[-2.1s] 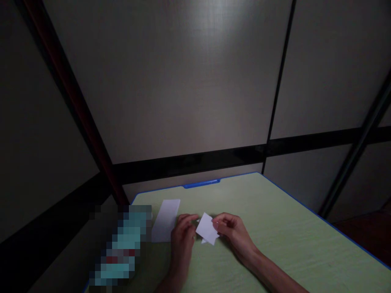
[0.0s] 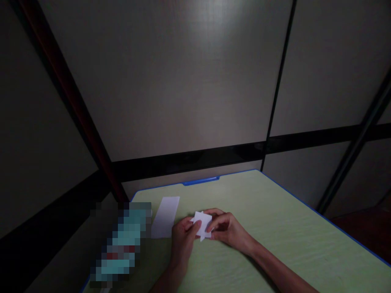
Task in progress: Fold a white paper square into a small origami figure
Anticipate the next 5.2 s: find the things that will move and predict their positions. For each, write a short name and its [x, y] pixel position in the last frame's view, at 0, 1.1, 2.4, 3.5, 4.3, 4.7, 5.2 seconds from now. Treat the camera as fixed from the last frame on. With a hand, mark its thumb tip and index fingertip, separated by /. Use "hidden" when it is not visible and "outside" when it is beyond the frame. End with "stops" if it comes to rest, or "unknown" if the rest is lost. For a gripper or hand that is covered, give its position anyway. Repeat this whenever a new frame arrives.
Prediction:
folded white origami paper: [202, 225] [205, 222] [203, 220] [205, 219] [209, 222] [210, 224] [208, 218]
left hand: [202, 221]/[202, 220] [210, 229]/[207, 220] [207, 224]/[198, 211] [210, 228]/[210, 232] [213, 231]/[214, 238] [215, 234]/[216, 240] [209, 228]/[209, 234]
right hand: [210, 239]/[207, 232] [208, 224]/[210, 230] [207, 226]/[212, 227] [210, 224]/[217, 230] [211, 231]/[214, 236] [212, 229]/[216, 237] [212, 220]/[213, 230]

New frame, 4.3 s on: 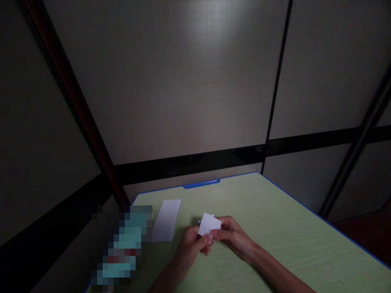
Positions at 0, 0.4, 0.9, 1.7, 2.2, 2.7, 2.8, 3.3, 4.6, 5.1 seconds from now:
folded white origami paper: [210, 225] [211, 227] [209, 221] [209, 224] [210, 223] [212, 227] [212, 230] [212, 236] [213, 233] [214, 233]
left hand: [214, 234]/[215, 241] [216, 237]/[217, 244] [210, 231]/[209, 238] [209, 233]/[209, 239] [209, 231]/[208, 240] [211, 234]/[209, 242] [210, 233]/[207, 236] [208, 227]/[206, 232] [208, 233]/[216, 228] [206, 235]/[215, 229]
right hand: [212, 234]/[215, 239] [213, 232]/[217, 240] [213, 223]/[214, 233] [213, 233]/[219, 239] [215, 225]/[212, 213] [214, 222]/[213, 218] [214, 223]/[213, 220] [211, 225]/[210, 226] [214, 222]/[213, 225] [214, 220]/[212, 223]

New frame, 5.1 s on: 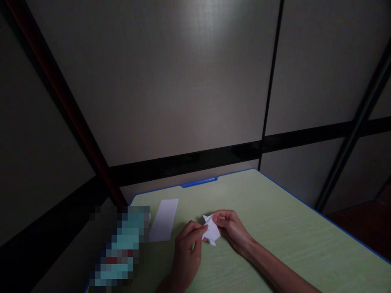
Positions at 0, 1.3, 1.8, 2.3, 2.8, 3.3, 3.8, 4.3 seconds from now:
left hand: [204, 233]/[213, 227] [206, 242]/[216, 233] [209, 227]/[212, 240] [210, 229]/[212, 243] [207, 226]/[209, 237] [210, 229]/[210, 241] stops
right hand: [212, 218]/[210, 221] [211, 221]/[211, 225] [209, 223]/[209, 228] [208, 221]/[210, 228] [207, 236]/[207, 224] [208, 224]/[210, 225] [207, 224]/[212, 228] [211, 219]/[213, 226]

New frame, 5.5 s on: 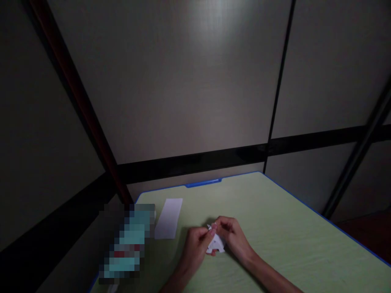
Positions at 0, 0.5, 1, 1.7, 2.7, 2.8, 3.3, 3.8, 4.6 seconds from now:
folded white origami paper: [215, 241] [217, 234] [212, 222] [210, 231] [208, 237] stops
left hand: [216, 229]/[217, 246] [217, 232]/[219, 242] [210, 227]/[209, 236] [209, 222]/[211, 229] [206, 224]/[208, 230] [207, 224]/[209, 231] [210, 227]/[211, 236] [208, 226]/[213, 231] [205, 224]/[208, 228]
right hand: [213, 225]/[215, 233] [214, 221]/[217, 228] [211, 230]/[217, 217] [211, 226]/[213, 228] [213, 241]/[209, 243] [213, 241]/[212, 246] [212, 241]/[218, 250] [215, 237]/[214, 243] [214, 239]/[205, 233]

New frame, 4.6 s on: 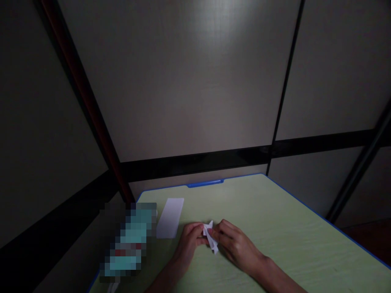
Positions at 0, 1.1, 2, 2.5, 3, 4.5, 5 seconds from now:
folded white origami paper: [210, 236] [209, 232] [208, 233] [209, 234] [208, 235] [209, 222] [209, 221]
left hand: [206, 224]/[210, 229] [210, 225]/[211, 228] [213, 228]/[211, 236] [214, 229]/[211, 236] [211, 228]/[207, 238] [209, 222]/[210, 220] [211, 225]/[211, 231]
right hand: [216, 240]/[207, 234] [217, 237]/[211, 236] [213, 227]/[217, 236] [216, 230]/[218, 240] [210, 235]/[218, 242] [214, 224]/[217, 232] [213, 223]/[217, 233]

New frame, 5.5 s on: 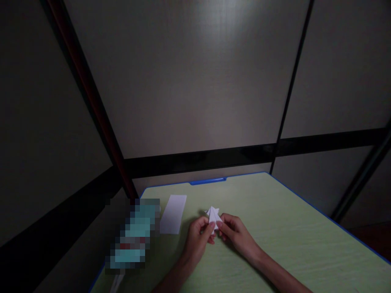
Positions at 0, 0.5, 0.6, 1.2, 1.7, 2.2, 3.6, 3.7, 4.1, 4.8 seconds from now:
folded white origami paper: [214, 217] [214, 221] [214, 221] [224, 234] [222, 236] [222, 239] [213, 214] [214, 214] [215, 216] [211, 212]
left hand: [216, 223]/[215, 230] [216, 225]/[214, 234] [216, 224]/[214, 234] [224, 235]/[224, 246] [226, 243]/[227, 251] [227, 249]/[224, 257] [211, 219]/[215, 229] [212, 220]/[216, 230] [214, 222]/[216, 231] [210, 218]/[212, 227]

